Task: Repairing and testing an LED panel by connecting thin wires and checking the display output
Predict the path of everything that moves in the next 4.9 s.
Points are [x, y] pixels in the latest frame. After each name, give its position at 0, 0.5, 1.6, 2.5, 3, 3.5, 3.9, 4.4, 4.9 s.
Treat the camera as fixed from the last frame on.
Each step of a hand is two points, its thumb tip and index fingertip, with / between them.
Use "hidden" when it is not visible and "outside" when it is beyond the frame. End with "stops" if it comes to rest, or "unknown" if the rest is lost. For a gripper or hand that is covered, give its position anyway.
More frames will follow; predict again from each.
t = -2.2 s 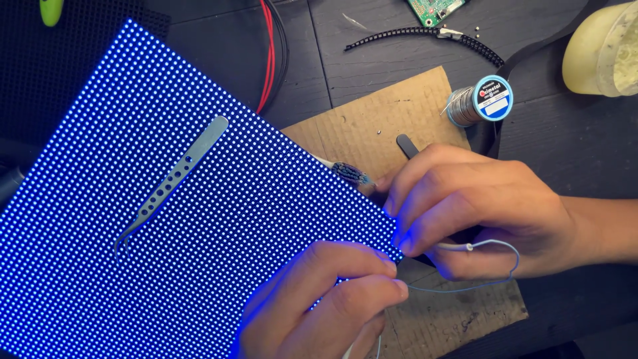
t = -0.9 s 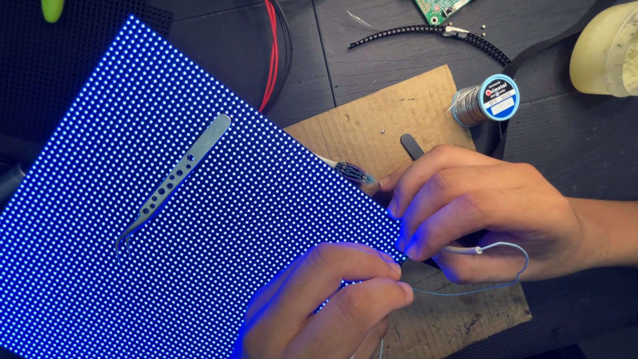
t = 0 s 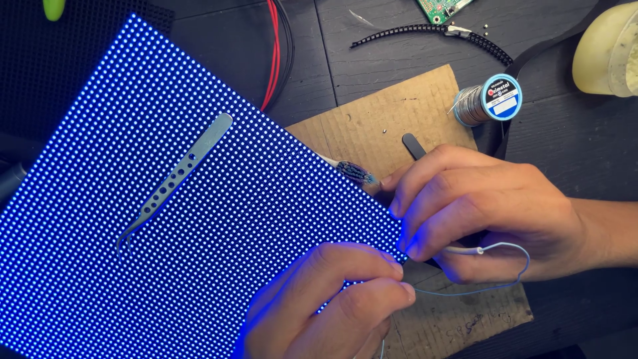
thin jumper wire with white needle probes: [475, 291] [475, 291] [474, 290] [474, 290] [475, 292] [558, 329] [546, 237] [517, 230] [525, 227]
left hand: [389, 264]/[415, 290] [391, 273]/[417, 292] [405, 284]/[417, 299] [402, 282]/[414, 297] [402, 282]/[418, 297] [417, 328]/[418, 324] outside/[420, 354] [405, 341]/[405, 339] [397, 339]/[410, 336]
right hand: [425, 252]/[417, 254] [432, 257]/[417, 254] [430, 258]/[415, 254] [430, 258]/[415, 254] [434, 260]/[418, 252] [539, 260]/[495, 223] [572, 41]/outside [506, 57]/[509, 86] [510, 63]/[470, 44]

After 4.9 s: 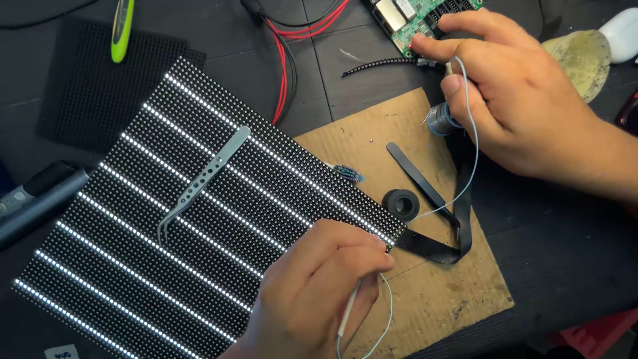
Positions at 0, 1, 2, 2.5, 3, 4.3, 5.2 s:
thin jumper wire with white needle probes: [468, 185] [468, 184] [469, 181] [467, 180] [468, 180] [478, 221] [449, 237]
left hand: [378, 265]/[386, 261] [375, 264]/[386, 262] [387, 265]/[389, 258] [385, 271]/[386, 262] [381, 267]/[385, 261] [375, 260]/[386, 258] [374, 247]/[381, 256]
right hand: [453, 77]/[429, 66] [454, 76]/[445, 82] [451, 74]/[461, 93] [455, 76]/[462, 92] [453, 79]/[466, 102] [467, 114]/[459, 97] [423, 206]/[400, 210]

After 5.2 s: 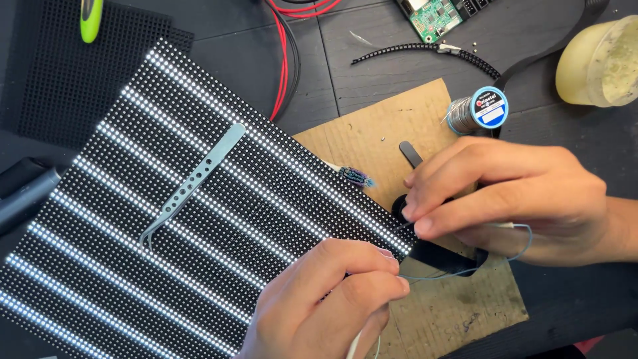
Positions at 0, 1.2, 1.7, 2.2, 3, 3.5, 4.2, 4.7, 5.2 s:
thin jumper wire with white needle probes: [483, 268] [507, 278] [492, 262] [476, 263] [449, 268] [456, 271] [453, 269] stops
left hand: [390, 271]/[399, 285] [394, 266]/[405, 280] [395, 266]/[405, 282] [393, 261]/[401, 281] [387, 255]/[402, 280] stops
right hand: [452, 228]/[422, 229] [461, 223]/[474, 205] [462, 213]/[443, 208] [448, 236]/[461, 217] [436, 243]/[448, 236] [438, 251]/[447, 234] [440, 250]/[441, 236] [443, 251]/[441, 236] [436, 247]/[439, 235]

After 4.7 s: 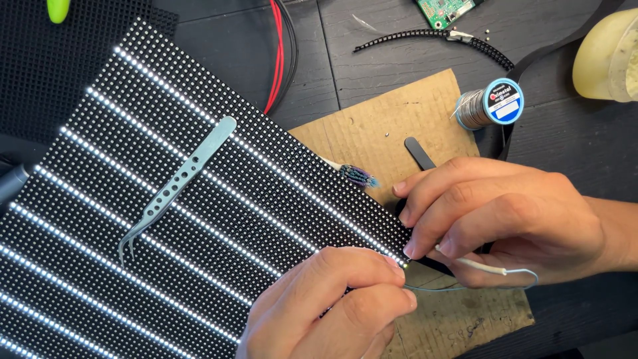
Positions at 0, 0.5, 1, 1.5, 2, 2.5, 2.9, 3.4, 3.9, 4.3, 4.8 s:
left hand: [394, 274]/[414, 299] [392, 274]/[416, 299] [400, 280]/[419, 303] [399, 286]/[417, 310] [401, 283]/[414, 309] stops

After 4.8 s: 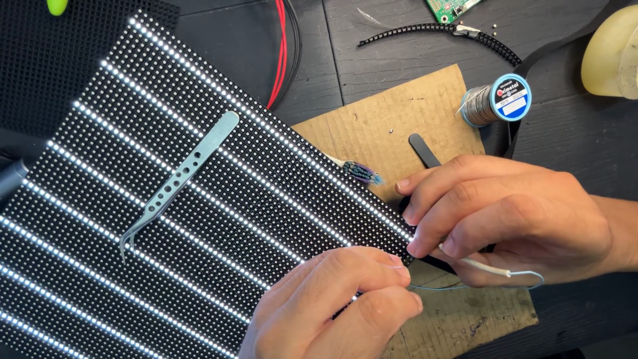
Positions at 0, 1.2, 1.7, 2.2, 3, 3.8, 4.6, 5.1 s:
left hand: [405, 282]/[416, 309] [399, 280]/[419, 306] [401, 280]/[421, 312] [399, 280]/[419, 311] [399, 280]/[421, 309] [401, 283]/[423, 312] [392, 278]/[420, 312] [407, 277]/[421, 307]

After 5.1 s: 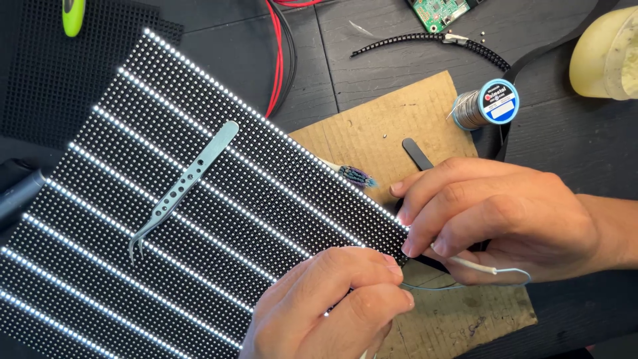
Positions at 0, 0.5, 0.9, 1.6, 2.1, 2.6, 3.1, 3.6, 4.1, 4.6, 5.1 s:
thin jumper wire with white needle probes: [462, 285] [463, 286] [463, 286] [464, 287] [465, 286] [464, 286] [469, 289] [551, 261] [522, 216] stops
left hand: [392, 272]/[405, 301] [387, 271]/[408, 302] [391, 270]/[409, 300] [390, 272]/[411, 303] [392, 272]/[412, 302] [390, 274]/[411, 301] [402, 277]/[410, 304] [404, 315]/[406, 345] [400, 344]/[399, 351] [399, 332]/[400, 338] [401, 330]/[402, 335]
right hand: [443, 262]/[448, 250] [443, 260]/[446, 246] [449, 262]/[448, 253] [448, 261]/[448, 250] [450, 261]/[449, 252] [445, 261]/[446, 250] [451, 261]/[454, 252] [533, 109]/[534, 120] [482, 67]/[495, 78] [484, 80]/[497, 85] [484, 79]/[494, 84]

